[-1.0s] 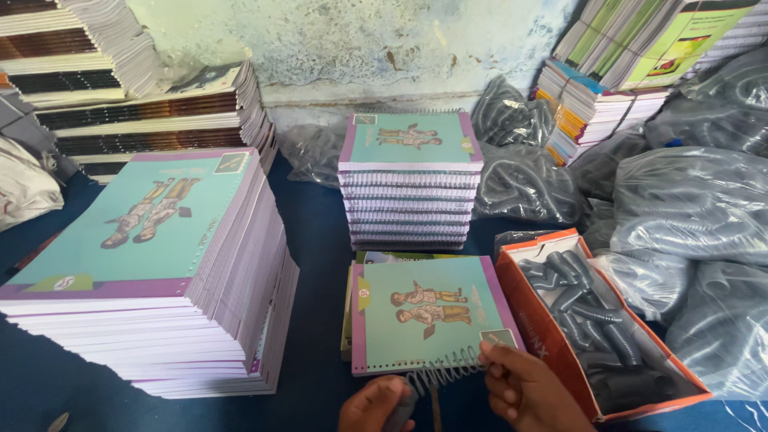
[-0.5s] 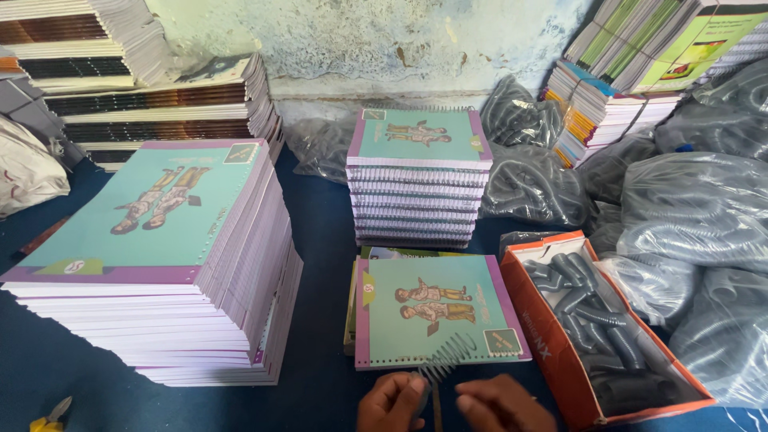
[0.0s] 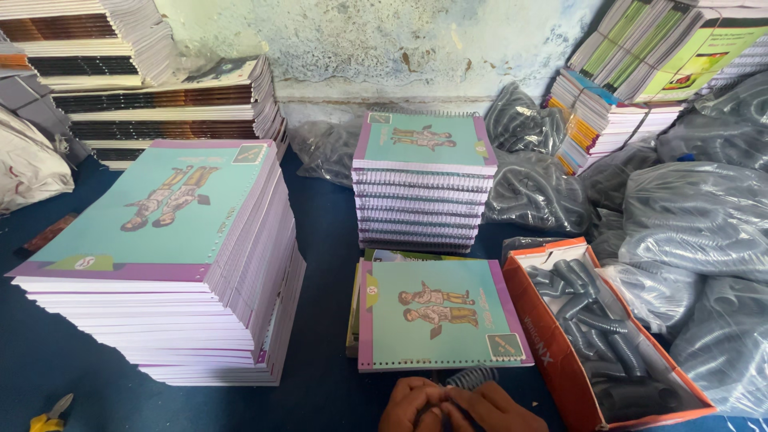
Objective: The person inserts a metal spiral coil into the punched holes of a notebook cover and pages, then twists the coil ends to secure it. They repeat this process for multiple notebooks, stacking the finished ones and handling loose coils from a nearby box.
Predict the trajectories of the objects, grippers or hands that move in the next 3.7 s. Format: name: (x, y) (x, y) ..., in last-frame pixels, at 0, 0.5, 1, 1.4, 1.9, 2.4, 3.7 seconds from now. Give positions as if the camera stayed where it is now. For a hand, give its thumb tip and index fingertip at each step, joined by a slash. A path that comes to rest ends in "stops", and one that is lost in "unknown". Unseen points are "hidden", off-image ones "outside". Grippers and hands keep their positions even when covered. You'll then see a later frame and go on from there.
gray spiral binding coil: (466, 379) (464, 383) (485, 375) (461, 352) (458, 343) (462, 350) (466, 357)
left hand: (428, 412)/(442, 401) (450, 402)/(432, 378) (443, 412)/(449, 410) (376, 384)/(372, 373) (313, 375)/(299, 367) (409, 388)/(419, 383) (445, 398)/(411, 362)
right hand: (451, 407)/(452, 386) (488, 370)/(489, 371) (511, 350)/(513, 355) (561, 324)/(563, 337) (637, 318)/(633, 326) (498, 339)/(495, 344) (449, 391)/(458, 382)

